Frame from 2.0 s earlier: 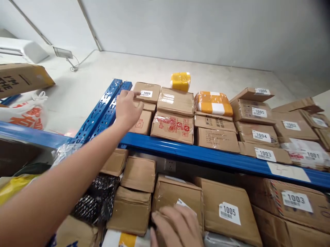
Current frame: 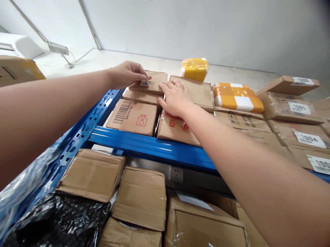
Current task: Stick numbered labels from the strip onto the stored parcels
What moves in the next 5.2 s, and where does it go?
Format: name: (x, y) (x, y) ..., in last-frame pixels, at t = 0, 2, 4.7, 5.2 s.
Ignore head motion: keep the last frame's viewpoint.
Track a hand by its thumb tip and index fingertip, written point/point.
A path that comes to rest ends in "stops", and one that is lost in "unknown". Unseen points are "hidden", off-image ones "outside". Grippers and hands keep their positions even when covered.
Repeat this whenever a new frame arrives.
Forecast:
left hand: (145, 77)/(147, 78) (133, 246)/(174, 241) unknown

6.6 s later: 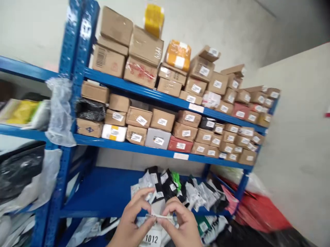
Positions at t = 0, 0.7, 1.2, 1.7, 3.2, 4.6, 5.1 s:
long strip of numbered labels: (154, 230) (106, 155) (104, 136) (112, 140) hidden (80, 147) (83, 150)
small flat cardboard box: (119, 103) (119, 103) (119, 103) (119, 103) (115, 109) (115, 102) (115, 102)
white label 1010: (157, 216) (117, 108) (121, 102) (118, 103) (114, 116) (117, 103) (117, 103)
white label 1011: hidden (113, 138) (109, 127) (122, 126) hidden (84, 129) (89, 130)
white label 1012: (152, 239) (109, 148) (105, 135) (119, 132) hidden (85, 138) (80, 143)
white label 1013: hidden (105, 158) (101, 141) (115, 137) hidden (82, 146) (83, 150)
left hand: (154, 213)/(151, 214) (110, 134)/(110, 141) (105, 126)/(107, 131) (119, 123)/(122, 125) unknown
right hand: (158, 213)/(161, 215) (120, 108)/(119, 109) (122, 104)/(124, 103) (117, 104)/(120, 92) (119, 118)/(116, 117) (90, 128)/(85, 128) (91, 127)/(90, 126)

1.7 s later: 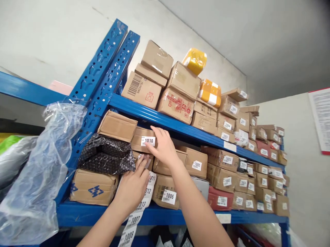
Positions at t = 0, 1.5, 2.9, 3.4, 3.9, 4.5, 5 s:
long strip of numbered labels: (137, 213) hidden outside outside outside (95, 227) (91, 222)
small flat cardboard box: (141, 140) (145, 151) (146, 140) stops
white label 1010: (148, 141) (147, 166) (149, 141) stops
white label 1011: (152, 179) hidden (87, 194) (99, 196) (102, 193) stops
white label 1012: (147, 191) hidden (85, 216) (73, 230) (85, 225) (101, 169) (103, 164)
white label 1013: (142, 204) hidden (78, 244) outside outside (100, 187) (101, 182)
white label 1008: hidden hidden hidden hidden hidden (97, 228) (94, 221)
white label 1010: hidden hidden hidden hidden hidden outside (87, 244)
right hand: (147, 142)/(151, 126) (153, 169)/(153, 169) (101, 190)/(92, 192) (104, 188)/(102, 185) (103, 208)/(99, 203) (110, 165)/(104, 167) (113, 156)/(110, 157)

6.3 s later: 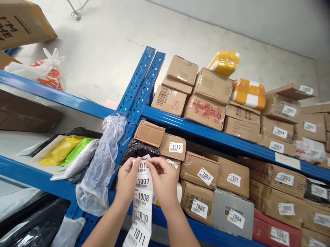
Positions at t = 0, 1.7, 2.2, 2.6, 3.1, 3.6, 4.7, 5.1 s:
long strip of numbered labels: (142, 204) (187, 218) hidden hidden outside (238, 199) (241, 185) (244, 182)
white label 1013: (144, 165) (156, 135) stops
white label 1007: (143, 182) (185, 182) outside outside (309, 206) (253, 139) hidden hidden
white label 1008: (143, 198) (184, 203) outside outside outside (267, 153) (260, 134) (254, 123)
white label 1010: (142, 216) (182, 224) outside outside outside (248, 161) (248, 144) (248, 131)
white label 1011: (138, 237) (183, 246) hidden outside outside (244, 175) (245, 155) (246, 142)
white label 1012: hidden hidden hidden hidden outside (241, 189) (243, 168) (246, 154)
white label 1013: hidden hidden hidden hidden outside (240, 206) (242, 181) (246, 168)
white label 1014: hidden hidden hidden hidden outside (241, 222) (243, 196) (247, 183)
left hand: (143, 160)/(140, 166) (175, 182)/(173, 180) outside outside (309, 205)/(297, 211) (261, 141)/(251, 144) (252, 133)/(249, 137) (254, 128)/(244, 131)
right hand: (150, 161)/(147, 163) (195, 177)/(185, 172) outside unknown

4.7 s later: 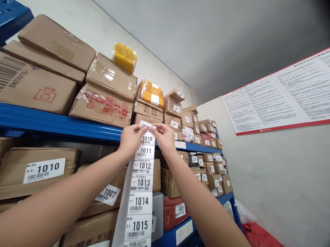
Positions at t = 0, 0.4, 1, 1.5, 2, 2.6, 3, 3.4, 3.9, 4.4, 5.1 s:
long strip of numbered labels: (140, 189) (147, 181) (141, 174) (142, 174) (142, 174) (139, 174) (135, 173) (155, 161) (128, 167) (102, 191) (77, 200)
white label 1008: (147, 127) (146, 117) (148, 111) hidden hidden hidden hidden hidden (145, 111) stops
white label 1010: (147, 139) (148, 127) (146, 118) (153, 111) (150, 112) (148, 113) (144, 112) (151, 92) (151, 94) (147, 94) (147, 94)
white label 1011: (145, 152) (148, 137) (145, 129) (151, 120) (149, 123) (147, 125) (143, 121) (147, 117) (136, 122) (117, 130) (108, 112)
white label 1012: (143, 166) (149, 150) (143, 141) (150, 130) (146, 134) (145, 135) (142, 133) (150, 128) (134, 136) (114, 147) (99, 135)
white label 1013: (142, 183) (149, 164) (142, 153) (148, 142) (144, 146) (143, 147) (140, 146) (150, 140) (127, 150) (105, 166) (79, 152)
white label 1014: (140, 202) (148, 182) (141, 168) (145, 157) (143, 160) (141, 161) (138, 160) (154, 153) (129, 167) (106, 185) (89, 172)
left hand: (148, 128)/(148, 131) (151, 123)/(146, 127) (144, 121)/(144, 131) (149, 113)/(148, 120) (150, 116)/(151, 113) (151, 113)/(149, 112) (145, 108)/(143, 115) (151, 117)/(143, 124) (137, 120)/(130, 132) (119, 125)/(120, 129) (102, 135)/(75, 147)
right hand: (148, 127)/(150, 126) (150, 113)/(151, 114) (154, 112)/(153, 109) (151, 112)/(155, 110) (150, 115)/(152, 113) (150, 115)/(154, 112) (146, 111)/(149, 112) (154, 92)/(155, 93) (152, 95)/(157, 92) (114, 129)/(118, 126) (109, 108)/(109, 110)

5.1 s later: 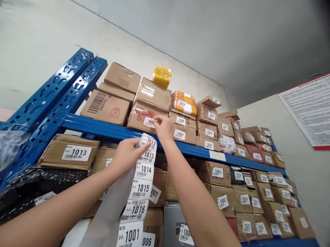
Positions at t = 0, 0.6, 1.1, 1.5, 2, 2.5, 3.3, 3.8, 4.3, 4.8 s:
long strip of numbered labels: (139, 191) (133, 186) (153, 173) (137, 170) (145, 166) (160, 158) (135, 157) (94, 198) (82, 190) (69, 188)
white label 1012: (150, 142) (149, 129) (153, 108) (157, 100) stops
white label 1013: (147, 156) (147, 143) (152, 120) (150, 121) (157, 110) (157, 98) (157, 72) (160, 72) stops
white label 1014: (144, 171) (143, 156) (152, 129) (147, 132) (154, 121) (157, 107) (142, 112) (111, 132) (96, 111) (105, 107)
left hand: (151, 142)/(135, 150) (150, 129)/(150, 132) (155, 121)/(151, 127) (150, 120)/(143, 130) (155, 111)/(156, 114) (153, 104)/(143, 113) (136, 110)/(133, 120) (119, 132)/(119, 136) (97, 121)/(83, 133) (89, 124)/(79, 137)
right hand: (151, 119)/(151, 120) (147, 130)/(152, 127) (159, 103)/(159, 104) (159, 100)/(164, 91) (154, 111)/(158, 108) (159, 93)/(161, 94) (155, 70)/(156, 73) (111, 129)/(117, 128) (104, 107)/(101, 107) (103, 106)/(104, 104)

